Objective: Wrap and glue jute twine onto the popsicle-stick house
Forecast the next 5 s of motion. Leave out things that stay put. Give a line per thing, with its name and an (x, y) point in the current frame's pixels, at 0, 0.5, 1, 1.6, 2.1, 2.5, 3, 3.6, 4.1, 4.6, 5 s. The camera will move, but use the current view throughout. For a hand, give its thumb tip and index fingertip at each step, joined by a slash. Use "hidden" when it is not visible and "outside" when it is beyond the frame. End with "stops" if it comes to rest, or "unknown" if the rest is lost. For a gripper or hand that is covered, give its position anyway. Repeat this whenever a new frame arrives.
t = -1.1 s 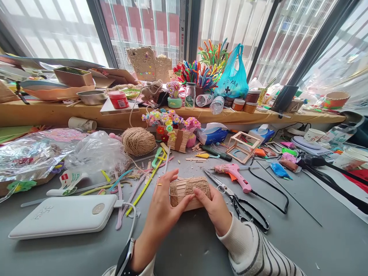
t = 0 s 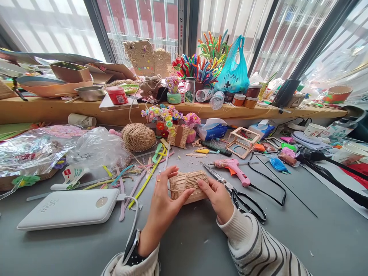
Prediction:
right hand: (198, 180)/(190, 180) (201, 181)/(194, 183) (199, 183)/(198, 184) (199, 181)/(198, 184) (218, 169)/(215, 180) (198, 182)/(202, 180) (198, 183)/(196, 187) (200, 181)/(197, 188) (199, 180)/(197, 189) (197, 183)/(196, 187) (198, 183)/(195, 188)

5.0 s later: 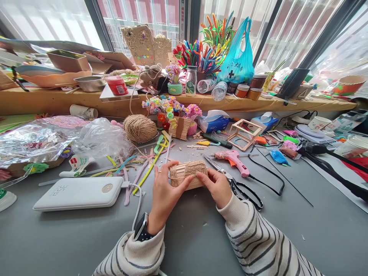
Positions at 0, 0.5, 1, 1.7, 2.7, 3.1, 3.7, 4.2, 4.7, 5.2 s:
small metal scissors: hidden hidden hidden hidden (223, 177) (212, 179) (192, 195) (191, 193) stops
left hand: (190, 175)/(179, 165) (190, 176)/(179, 165) (182, 176)/(179, 164) (178, 177)/(179, 176) (179, 177)/(179, 177) (180, 178)/(179, 177) stops
right hand: (197, 173)/(195, 177) (197, 174)/(194, 176) (197, 172)/(194, 175) (200, 169)/(199, 177) (220, 180)/(221, 182) (205, 193)/(214, 199) (198, 200)/(191, 220) (196, 198)/(190, 219) (187, 199)/(190, 215) (179, 201)/(190, 211)

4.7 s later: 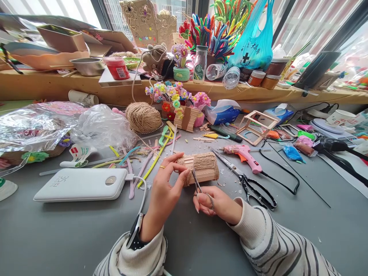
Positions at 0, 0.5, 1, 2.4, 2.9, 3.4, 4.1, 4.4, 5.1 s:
small metal scissors: (198, 188) (198, 188) (198, 189) (198, 187) (197, 187) (214, 191) (234, 170) (233, 170) (231, 169)
right hand: (196, 196)/(198, 211) (187, 197)/(198, 207) (185, 198)/(201, 205) (185, 194)/(200, 208) (184, 192)/(201, 206) (204, 214)/(212, 212) (220, 176)/(240, 182) (219, 178)/(239, 182) (219, 173)/(232, 177)

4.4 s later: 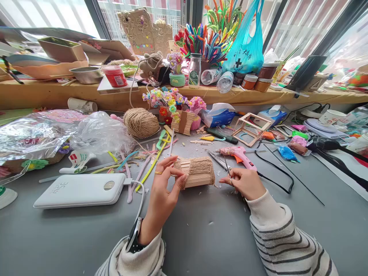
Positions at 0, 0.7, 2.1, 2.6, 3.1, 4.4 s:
left hand: (182, 175)/(183, 177) (179, 172)/(180, 174) (175, 170)/(176, 171) (201, 192)/(206, 197) (36, 170)/(53, 157) (155, 132)/(151, 130)
right hand: (216, 179)/(235, 183) (216, 175)/(228, 178) (206, 161)/(200, 172) (206, 162)/(201, 172) (206, 163)/(203, 174) (206, 165)/(206, 177)

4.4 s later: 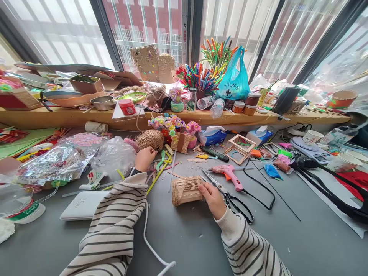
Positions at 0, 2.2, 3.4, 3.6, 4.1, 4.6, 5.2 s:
left hand: (158, 152)/(155, 149) (135, 241)/(144, 238) (185, 194)/(184, 186) (179, 191)/(183, 187) (175, 189)/(177, 191) (181, 191)/(185, 191) (183, 194)/(188, 193)
right hand: (199, 184)/(200, 195) (199, 183)/(196, 189) (201, 180)/(193, 184) (201, 180)/(193, 185) (201, 182)/(197, 191) (201, 182)/(194, 188) (207, 187)/(207, 179)

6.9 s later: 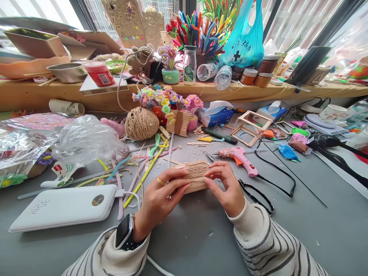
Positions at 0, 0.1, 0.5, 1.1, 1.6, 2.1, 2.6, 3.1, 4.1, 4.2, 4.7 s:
left hand: (185, 184)/(191, 184) (185, 185)/(191, 184) (185, 185)/(190, 185) (185, 181)/(172, 157) (183, 179)/(172, 158) (188, 185)/(174, 159) (186, 183)/(174, 160) stops
right hand: (207, 179)/(206, 176) (206, 179)/(208, 171) (202, 180)/(203, 171) (202, 181)/(202, 178) (202, 181)/(202, 179) (202, 181)/(203, 179) (206, 177)/(205, 182) (205, 178)/(204, 182) (202, 182)/(202, 184) (203, 181)/(202, 184) (205, 179)/(202, 180)

